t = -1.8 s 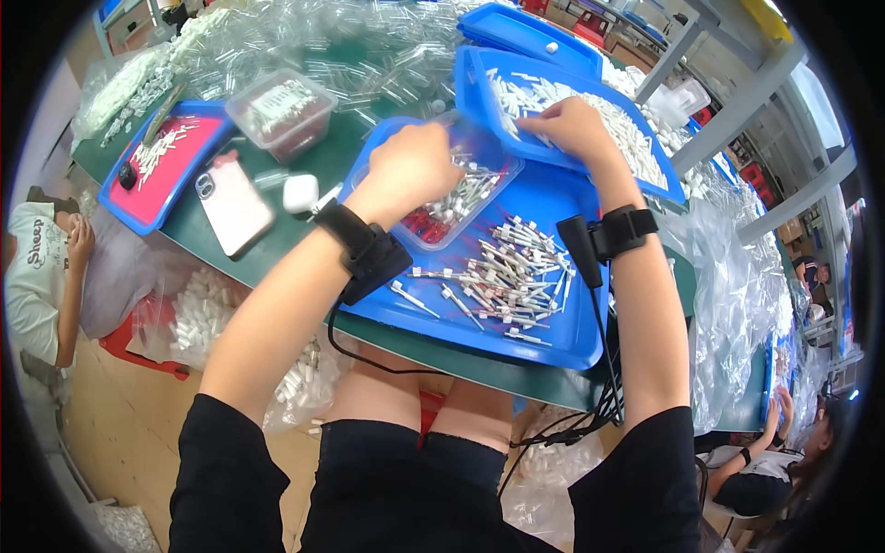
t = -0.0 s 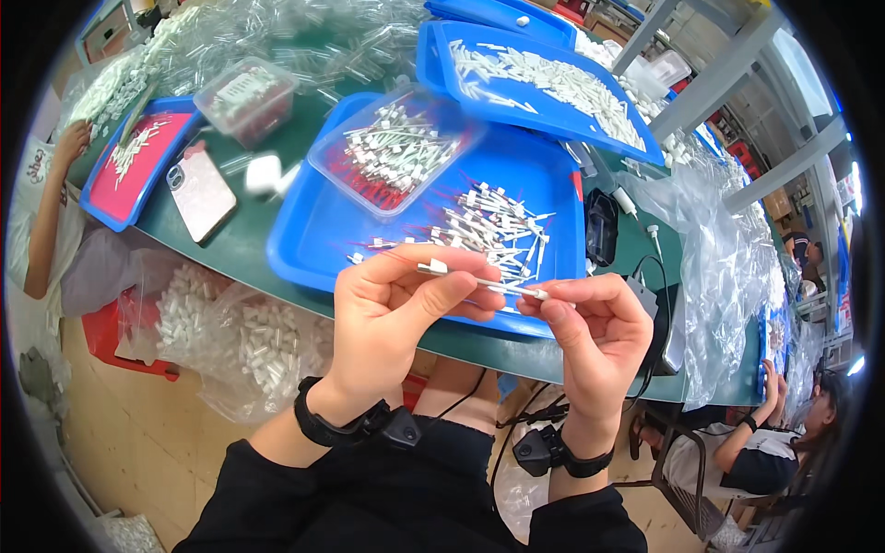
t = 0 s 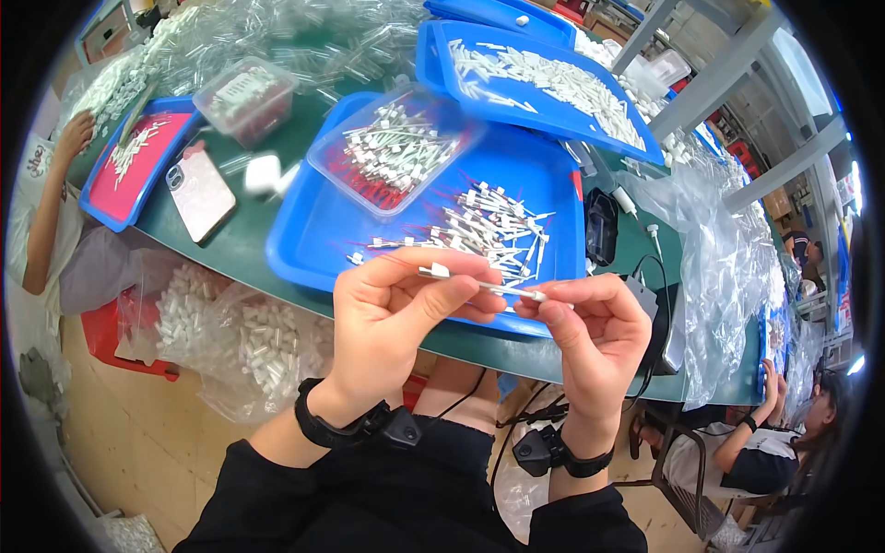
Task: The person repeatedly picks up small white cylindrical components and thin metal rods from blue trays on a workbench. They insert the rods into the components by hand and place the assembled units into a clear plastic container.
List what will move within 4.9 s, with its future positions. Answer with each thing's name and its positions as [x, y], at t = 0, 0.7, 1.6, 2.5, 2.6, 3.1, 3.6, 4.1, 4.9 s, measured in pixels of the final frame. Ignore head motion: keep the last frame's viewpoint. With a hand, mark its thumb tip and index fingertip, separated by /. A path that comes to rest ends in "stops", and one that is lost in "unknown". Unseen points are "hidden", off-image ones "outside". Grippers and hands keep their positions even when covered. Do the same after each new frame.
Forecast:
thin rod with white connector and red wire: [469, 281] [477, 312] hidden hidden hidden hidden hidden hidden hidden
small white cylindrical sleeve: [534, 296] [500, 315] hidden hidden hidden hidden hidden hidden hidden
thin rod with white connector and red wire: hidden hidden hidden [419, 96] [468, 163] [523, 271] [508, 291] [511, 298] [476, 279]
small white cylindrical sleeve: hidden hidden hidden [544, 100] [540, 160] [587, 276] [540, 293] [524, 300] [494, 286]
left hand: [461, 279]/[476, 255] [460, 313]/[481, 298] [384, 135]/[383, 111] [398, 103]/[403, 98] [421, 172]/[436, 156] [460, 256]/[488, 252] [502, 299]/[506, 279] [495, 307]/[498, 285] [454, 281]/[458, 269]
right hand: [544, 309]/[548, 292] [503, 318]/[516, 308] [537, 122]/[554, 101] [561, 101]/[556, 130] [561, 168]/[542, 178] [587, 285]/[572, 260] [553, 301]/[550, 286] [533, 302]/[534, 290] [500, 284]/[505, 272]

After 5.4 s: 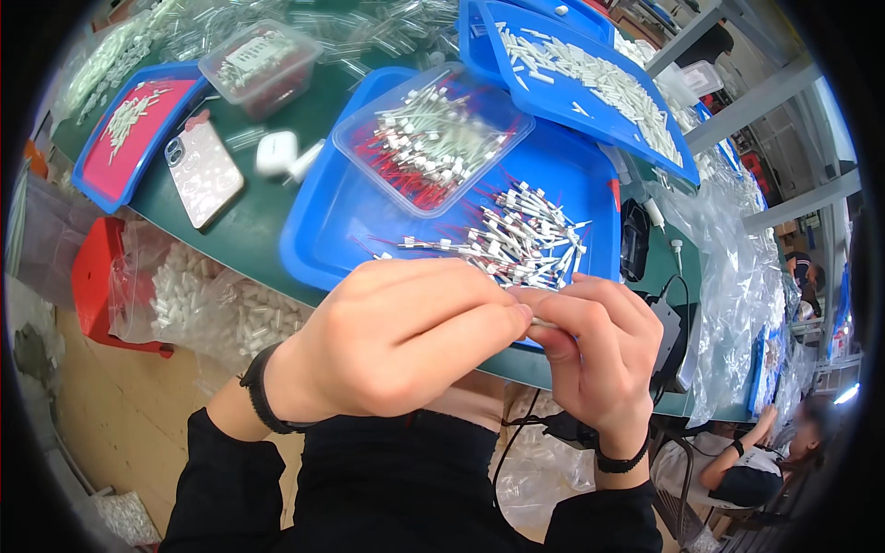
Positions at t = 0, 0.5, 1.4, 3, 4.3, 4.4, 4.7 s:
thin rod with white connector and red wire: hidden hidden [437, 103] hidden [572, 326] [573, 325] [555, 332]
small white cylindrical sleeve: hidden hidden [533, 77] hidden [606, 330] [603, 328] [570, 333]
left hand: [491, 323]/[510, 311] [524, 244]/[518, 216] [446, 118]/[447, 108] unknown
right hand: [527, 320]/[535, 293] [517, 267]/[540, 198] [523, 83]/[514, 67] [569, 70]/[576, 69] [606, 334]/[603, 314] [601, 334]/[599, 313] [569, 331]/[583, 328]

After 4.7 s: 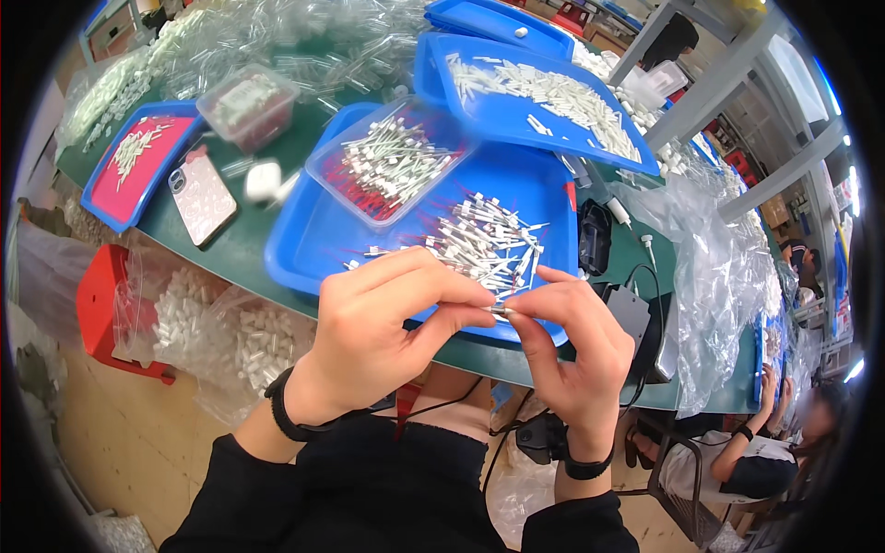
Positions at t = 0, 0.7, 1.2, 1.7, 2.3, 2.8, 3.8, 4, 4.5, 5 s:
small white cylindrical sleeve: [509, 312] [484, 311] hidden hidden hidden hidden hidden hidden hidden hidden
thin rod with white connector and red wire: hidden hidden hidden hidden [413, 143] [427, 216] [557, 329] [562, 349] [518, 349] hidden
small white cylindrical sleeve: hidden hidden hidden hidden [524, 112] [518, 255] [576, 339] [577, 351] [534, 357] hidden
left hand: [469, 307]/[477, 292] [447, 294]/[460, 286] [447, 191]/[460, 168] [411, 179]/[403, 176] [392, 157]/[408, 143] [433, 230]/[429, 201] [534, 344]/[548, 325] [537, 352]/[553, 338] [499, 356]/[509, 334] [386, 209]/[380, 196]
right hand: [510, 312]/[519, 305] [483, 322]/[486, 272] [534, 288]/[543, 231] [554, 108]/[565, 110] [528, 113]/[535, 110] [525, 262]/[515, 234] [576, 340]/[583, 332] [572, 351]/[584, 344] [524, 353]/[534, 318] [549, 134]/[561, 136]

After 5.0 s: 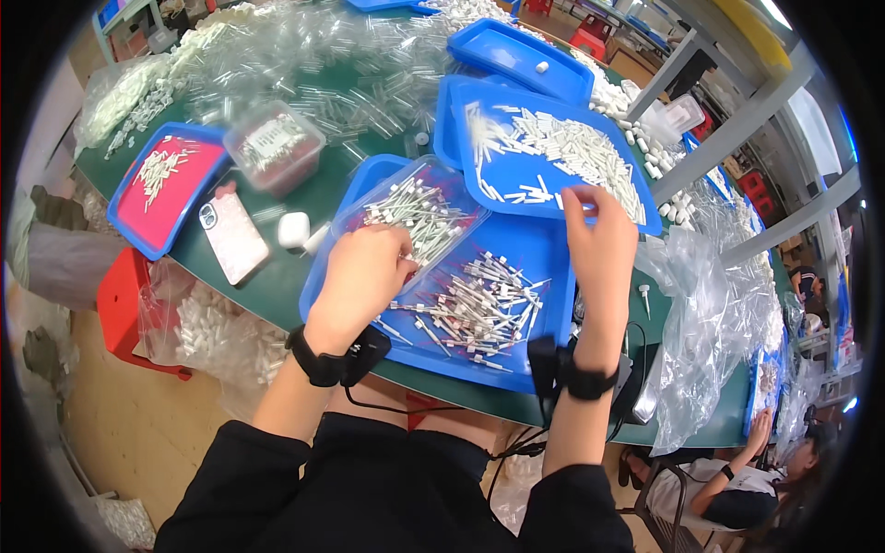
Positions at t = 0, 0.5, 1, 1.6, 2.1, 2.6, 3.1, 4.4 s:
thin rod with white connector and red wire: hidden [401, 239] [446, 303] [436, 325] hidden hidden hidden hidden
small white cylindrical sleeve: hidden hidden [500, 307] [448, 331] hidden hidden hidden hidden
small white cylindrical sleeve: hidden hidden hidden hidden hidden hidden [528, 187] [435, 341]
left hand: [405, 263]/[400, 251] [399, 247]/[397, 230] [401, 305]/[410, 292] [404, 328]/[420, 313] [420, 317]/[426, 297] [418, 245]/[409, 238] [401, 226]/[397, 219] [404, 336]/[406, 325]
right hand: [555, 202]/[568, 202] [550, 169]/[552, 167] [503, 314]/[492, 295] [460, 333]/[457, 325] [452, 326]/[448, 293] [520, 196]/[519, 184] [530, 190]/[527, 177] [443, 342]/[445, 329]

